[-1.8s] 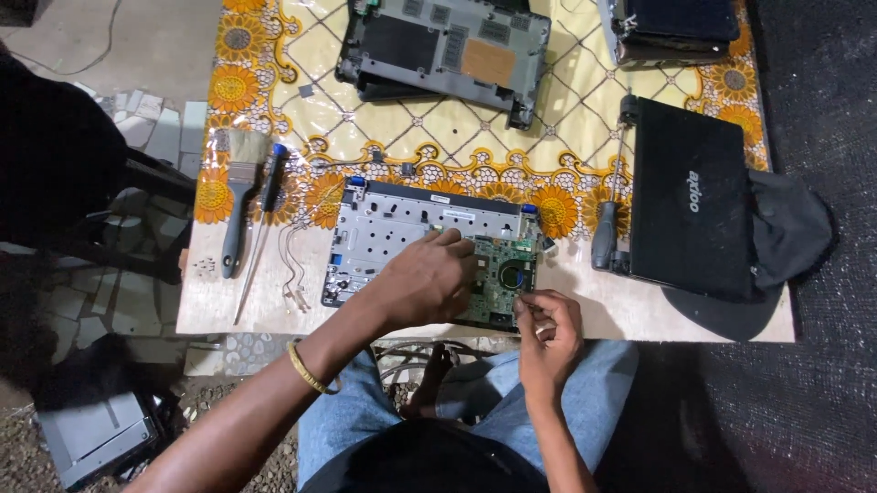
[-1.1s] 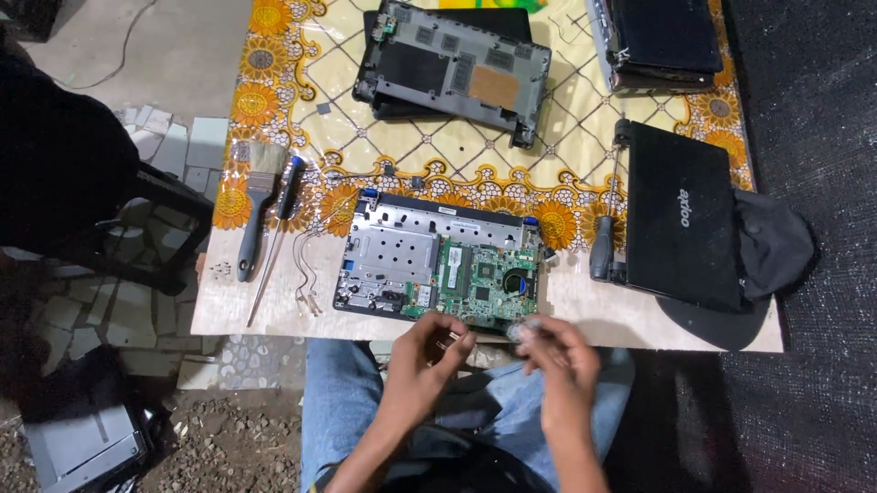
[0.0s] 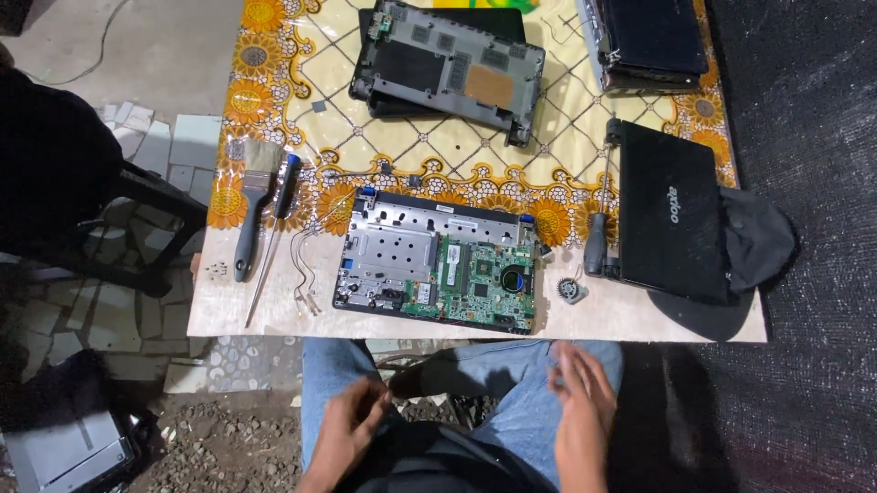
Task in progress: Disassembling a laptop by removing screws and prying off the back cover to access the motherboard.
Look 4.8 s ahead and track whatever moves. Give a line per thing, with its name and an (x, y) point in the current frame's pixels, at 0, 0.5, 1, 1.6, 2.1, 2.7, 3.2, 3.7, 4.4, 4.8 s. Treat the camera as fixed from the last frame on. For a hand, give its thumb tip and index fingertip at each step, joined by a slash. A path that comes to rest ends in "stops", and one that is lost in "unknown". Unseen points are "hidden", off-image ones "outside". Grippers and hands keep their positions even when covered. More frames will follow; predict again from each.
left hand: (383, 405)/(387, 402) (390, 431)/(400, 420) (430, 363)/(429, 355) (445, 328)/(438, 321) (405, 318)/(403, 286) (393, 303)/(404, 289) (357, 322)/(345, 284) (362, 323)/(349, 286) stops
right hand: (559, 367)/(553, 353) (533, 449)/(525, 458) (463, 482)/(473, 487) (460, 286)/(466, 272) (465, 276)/(467, 275) (498, 264)/(494, 262) (541, 336)/(549, 314) (519, 349)/(526, 328) (531, 332)/(541, 311) (512, 301)/(523, 294)

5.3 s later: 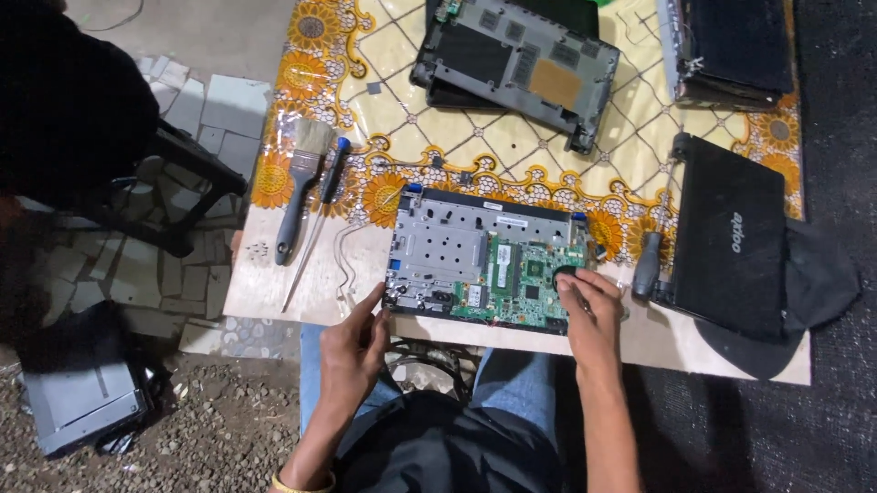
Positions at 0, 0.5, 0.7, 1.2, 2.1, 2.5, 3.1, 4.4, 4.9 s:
long screwdriver with blue cap: (319, 214) (319, 214) (319, 214) (310, 197) (208, 265) (223, 330) (231, 357) (197, 373) (224, 368)
left hand: (382, 324)/(379, 285) (387, 322)/(380, 284) (343, 281)/(335, 255) (317, 190)/(299, 187) (190, 261)/(189, 263) (197, 342)/(203, 320) (203, 363)/(208, 347) (178, 377)/(182, 358) (211, 367)/(218, 357)
right hand: (561, 289)/(555, 281) (575, 296)/(559, 286) (583, 303)/(576, 288) (585, 306)/(586, 284) (554, 342)/(554, 299) (554, 342)/(556, 302) (565, 341)/(559, 299) (567, 341)/(560, 300) (539, 274)/(548, 277)

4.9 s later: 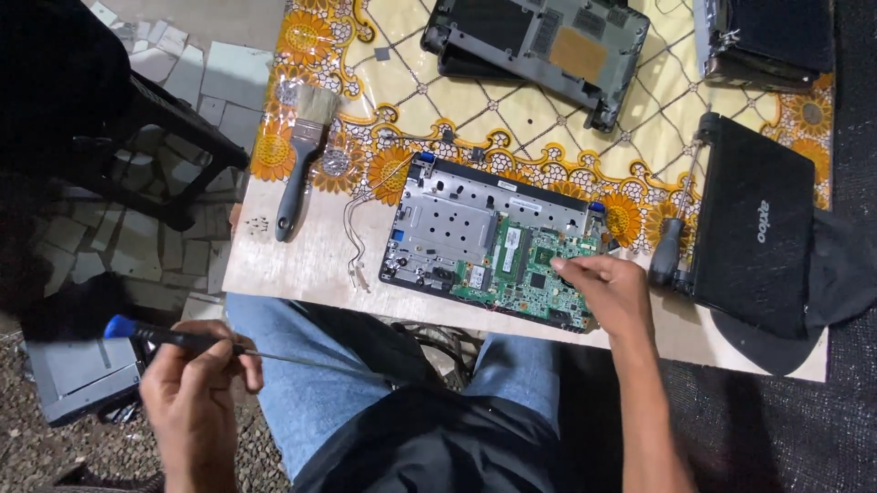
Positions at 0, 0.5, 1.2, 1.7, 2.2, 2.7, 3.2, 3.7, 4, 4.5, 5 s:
long screwdriver with blue cap: (233, 349) (387, 321) (386, 330) (385, 329) (381, 327) (378, 325) (378, 325) (377, 324) (377, 326) (384, 276) (504, 267)
left hand: (220, 347)/(228, 338) (396, 320)/(395, 269) (403, 328)/(398, 264) (401, 326)/(402, 265) (400, 324)/(402, 265) (396, 323)/(403, 267) (397, 323)/(402, 266) (396, 321)/(401, 268) (398, 320)/(403, 270) (403, 276)/(417, 272) (530, 272)/(526, 262)
right hand: (558, 265)/(567, 268) (583, 262)/(569, 269) (585, 265)/(567, 262) (580, 267)/(569, 260) (578, 241)/(582, 220) (517, 243)/(526, 211) (515, 240)/(526, 215) (516, 244)/(523, 216) (487, 301)/(499, 233) (488, 335)/(493, 324) (490, 329)/(496, 321)

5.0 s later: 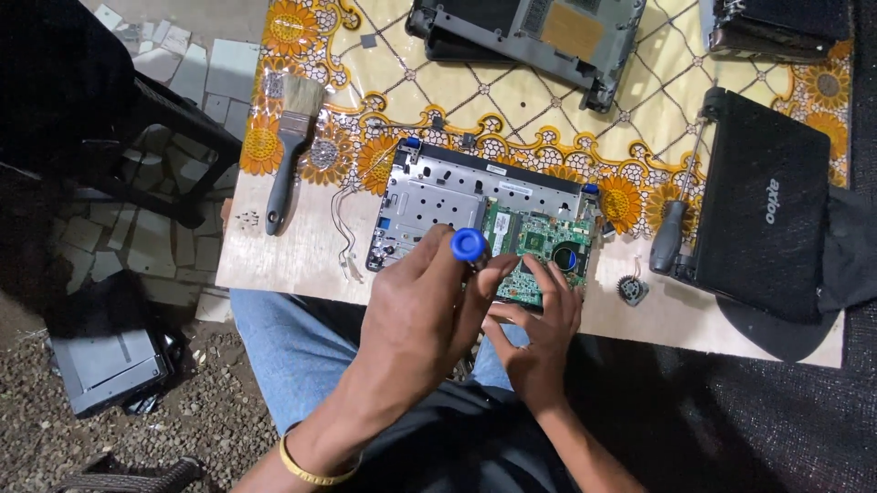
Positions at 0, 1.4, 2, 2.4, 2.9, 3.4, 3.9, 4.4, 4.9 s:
long screwdriver with blue cap: (473, 263) (532, 307) (516, 318) (525, 290) (528, 272) (541, 271) (551, 262) (539, 254) (557, 244)
left hand: (499, 268)/(496, 257) (521, 305)/(515, 285) (532, 331)/(522, 309) (526, 318)/(495, 297) (521, 304)/(513, 277) (527, 297)/(520, 276) (545, 292)/(550, 248) (540, 284)/(549, 240) (561, 275)/(559, 238)
right hand: (482, 322)/(487, 314) (526, 317)/(523, 295) (512, 333)/(510, 314) (523, 324)/(534, 281) (501, 298)/(521, 253) (525, 287)/(543, 250) (544, 279)/(558, 253) (539, 266)/(554, 238) (572, 244)/(581, 219)

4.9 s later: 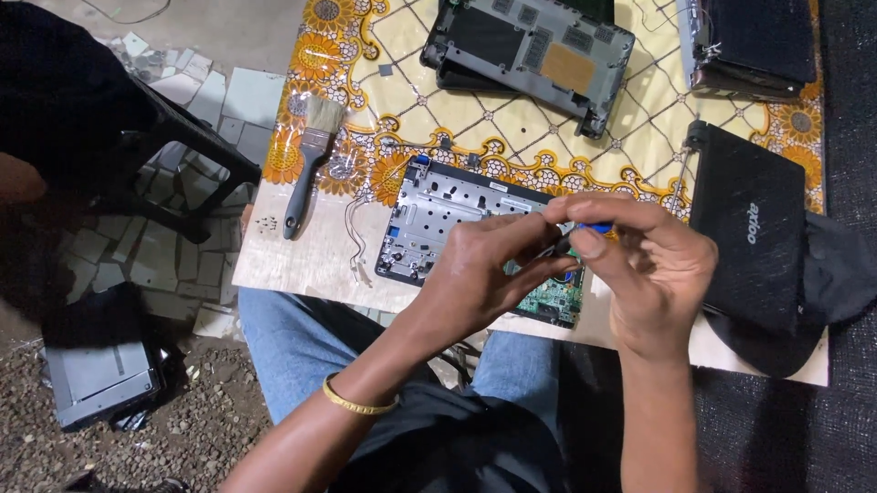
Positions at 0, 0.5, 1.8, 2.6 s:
long screwdriver with blue cap: (562, 244) (542, 274) (533, 321) (544, 299)
left hand: (566, 273)/(564, 240) (538, 298)/(532, 261) (533, 322)/(516, 307) (538, 323)/(522, 301)
right hand: (576, 243)/(583, 220) (542, 295)/(558, 275) (575, 314)/(546, 310) (567, 294)/(545, 291)

